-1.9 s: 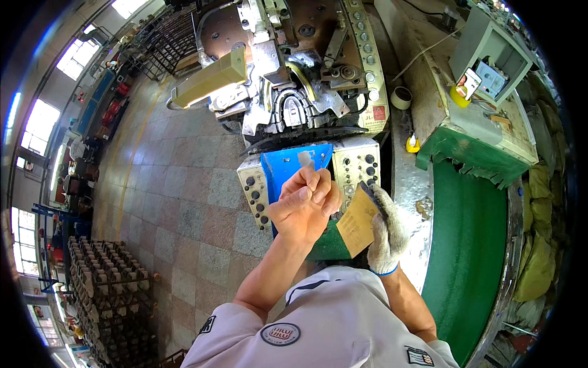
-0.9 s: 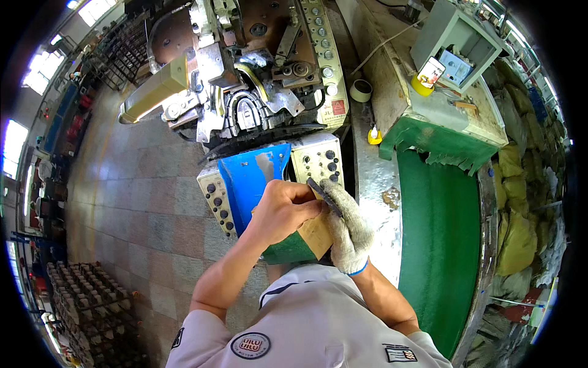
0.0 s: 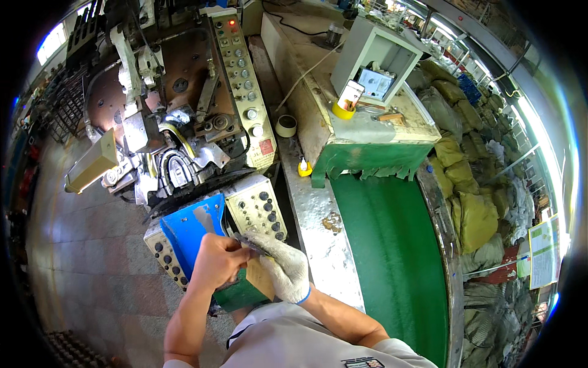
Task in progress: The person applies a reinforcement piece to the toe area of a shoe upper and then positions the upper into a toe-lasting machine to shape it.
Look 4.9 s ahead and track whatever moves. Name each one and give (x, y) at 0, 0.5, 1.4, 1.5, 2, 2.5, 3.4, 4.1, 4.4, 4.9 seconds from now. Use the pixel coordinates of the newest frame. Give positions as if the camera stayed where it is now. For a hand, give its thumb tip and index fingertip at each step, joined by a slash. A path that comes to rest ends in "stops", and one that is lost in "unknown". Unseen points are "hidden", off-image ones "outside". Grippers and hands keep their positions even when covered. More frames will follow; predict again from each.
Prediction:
yellow-backed sandpaper sheet: (257, 271) (254, 272) (251, 273) (252, 272) (253, 266) (247, 240) (245, 239) (239, 236) (245, 237) (254, 265)
left hand: (250, 247)/(242, 262) (249, 247)/(243, 262) (250, 242)/(247, 263) (253, 244)/(249, 264) (249, 240)/(249, 259) (246, 234)/(238, 258) (245, 237)/(241, 257) (240, 235)/(242, 255) (244, 238)/(247, 261) (245, 236)/(246, 266)
right hand: (260, 258)/(252, 237) (259, 260)/(252, 237) (260, 253)/(255, 233) (260, 252)/(255, 232) (259, 253)/(255, 235) (256, 251)/(252, 238) (254, 251)/(249, 238) (251, 252)/(247, 235) (259, 247)/(255, 231) (260, 246)/(255, 235)

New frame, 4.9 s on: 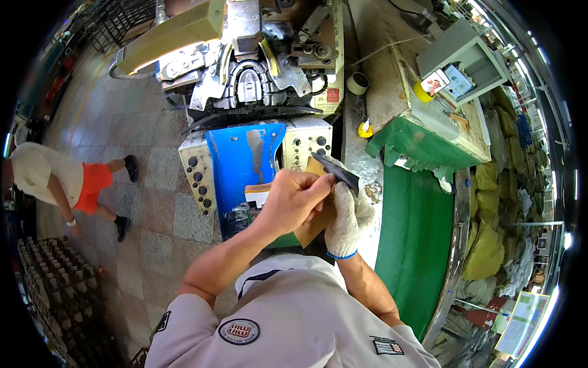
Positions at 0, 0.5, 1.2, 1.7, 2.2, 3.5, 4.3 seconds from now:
yellow-backed sandpaper sheet: (322, 207) (316, 203) (313, 198) (315, 190) (306, 188) (311, 174) (307, 180)
left hand: (328, 172)/(315, 205) (319, 171)/(295, 193) (301, 173)/(302, 174) (303, 186)/(315, 168) (300, 185)/(312, 167) (296, 183)/(305, 165) (301, 180)/(311, 164)
right hand: (337, 188)/(332, 175) (335, 185)/(330, 174) (333, 184)/(330, 167) (319, 196)/(320, 167) (313, 198)/(319, 169) (311, 192)/(318, 166) (314, 187)/(318, 163)

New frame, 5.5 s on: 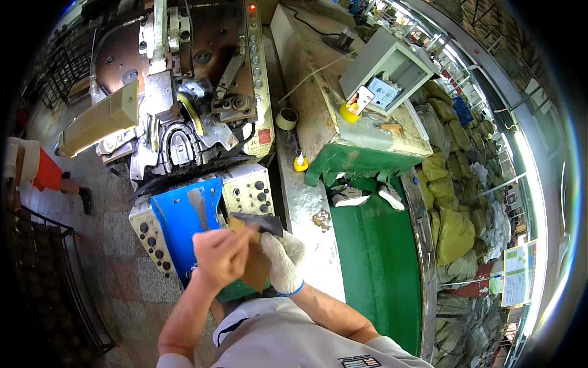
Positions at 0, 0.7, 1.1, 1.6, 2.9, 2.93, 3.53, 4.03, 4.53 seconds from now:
yellow-backed sandpaper sheet: (254, 250) (257, 258) (257, 260) (259, 255) (251, 223) (249, 222) (256, 221) (246, 225) (257, 235)
left hand: (238, 234)/(250, 220) (237, 238)/(251, 225) (245, 238)/(255, 226) (246, 237)/(254, 226) (252, 238)/(253, 219) (252, 238)/(253, 218) (251, 238)/(254, 223) (244, 232)/(248, 213) (230, 239)/(239, 224)
right hand: (263, 235)/(254, 227) (267, 235)/(260, 240) (267, 237)/(258, 237) (268, 234)/(260, 230) (260, 234)/(256, 213) (259, 234)/(256, 212) (264, 235)/(258, 213) (261, 236)/(255, 214) (272, 229)/(266, 206)

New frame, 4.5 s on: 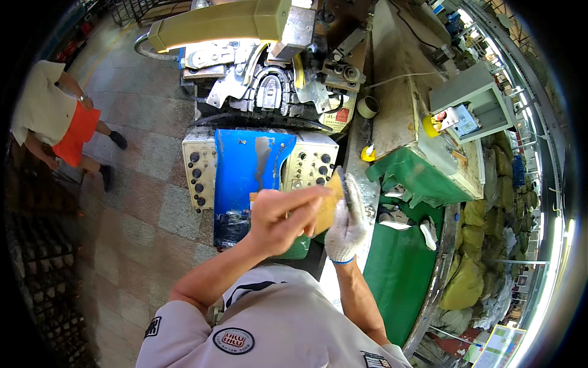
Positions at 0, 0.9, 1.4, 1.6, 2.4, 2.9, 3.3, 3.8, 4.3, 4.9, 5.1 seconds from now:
yellow-backed sandpaper sheet: (326, 204) (329, 205) (330, 208) (330, 209) (333, 213) (343, 222) (361, 228) (388, 215) (409, 227) (412, 231) (407, 229)
left hand: (313, 198)/(327, 187) (268, 177)/(275, 182) (267, 149)/(269, 171) (271, 151)/(283, 161) (276, 152)/(291, 164) (330, 183)/(328, 159) (365, 199)/(379, 185) (398, 187)/(393, 180) (409, 200)/(424, 194) (417, 236)/(411, 211) (411, 223)/(403, 216)
right hand: (343, 204)/(347, 179) (348, 204)/(351, 185) (352, 206)/(353, 188) (354, 206)/(353, 191) (361, 208)/(359, 194) (370, 206)/(359, 207) (378, 208)/(370, 204) (399, 221)/(394, 213) (416, 221)/(410, 217) (421, 218)/(416, 215) (420, 216)/(415, 213)

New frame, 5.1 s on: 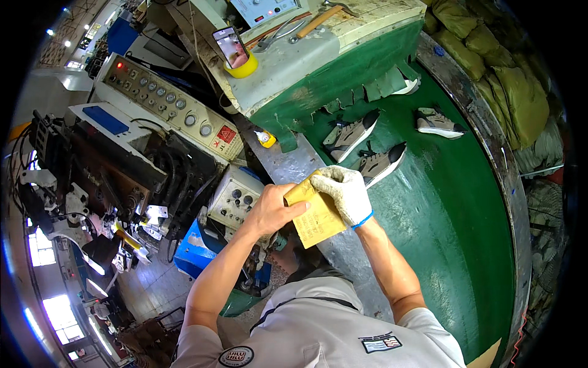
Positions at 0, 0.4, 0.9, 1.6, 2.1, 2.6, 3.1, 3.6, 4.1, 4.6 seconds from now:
yellow-backed sandpaper sheet: (315, 212) (304, 208) (280, 213) (290, 194) (298, 198) (311, 188) (325, 148) (347, 125) (307, 58) (298, 60)
grey mat: (285, 65) (285, 65) (285, 65) (285, 65) (285, 65) (285, 65) (285, 65) (292, 61) (292, 45) (292, 44)
left hand: (308, 205)/(305, 195) (297, 191)/(287, 169) (262, 190)/(272, 198) (289, 201)/(295, 202) (297, 177)/(296, 172) (308, 160)/(308, 160) (313, 123)/(310, 125) (296, 73)/(293, 55) (282, 48)/(282, 44) (288, 51)/(288, 42)
right hand: (315, 180)/(315, 177) (312, 181)/(309, 181) (292, 190)/(307, 171) (303, 179)/(302, 171) (309, 185)/(311, 175) (318, 157)/(318, 156) (336, 143)/(333, 143) (359, 129)/(355, 131) (317, 58)/(313, 63) (312, 53)/(314, 61)

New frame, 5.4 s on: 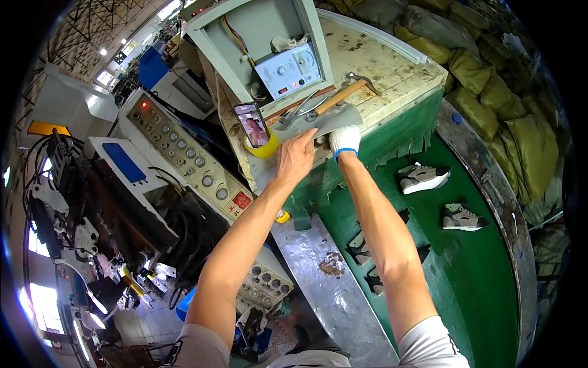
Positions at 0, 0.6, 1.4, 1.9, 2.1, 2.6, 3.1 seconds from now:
left hand: (308, 142)/(313, 129) (313, 143)/(318, 129) (326, 159)/(327, 136) (313, 151)/(302, 133) (311, 152)/(300, 135) (304, 172)/(296, 150) (308, 318)/(310, 314)
right hand: (328, 125)/(326, 126) (331, 117)/(334, 116) (373, 125)/(375, 116) (329, 135)/(332, 115) (325, 130)/(329, 114) (364, 226)/(385, 211) (398, 273)/(410, 281)

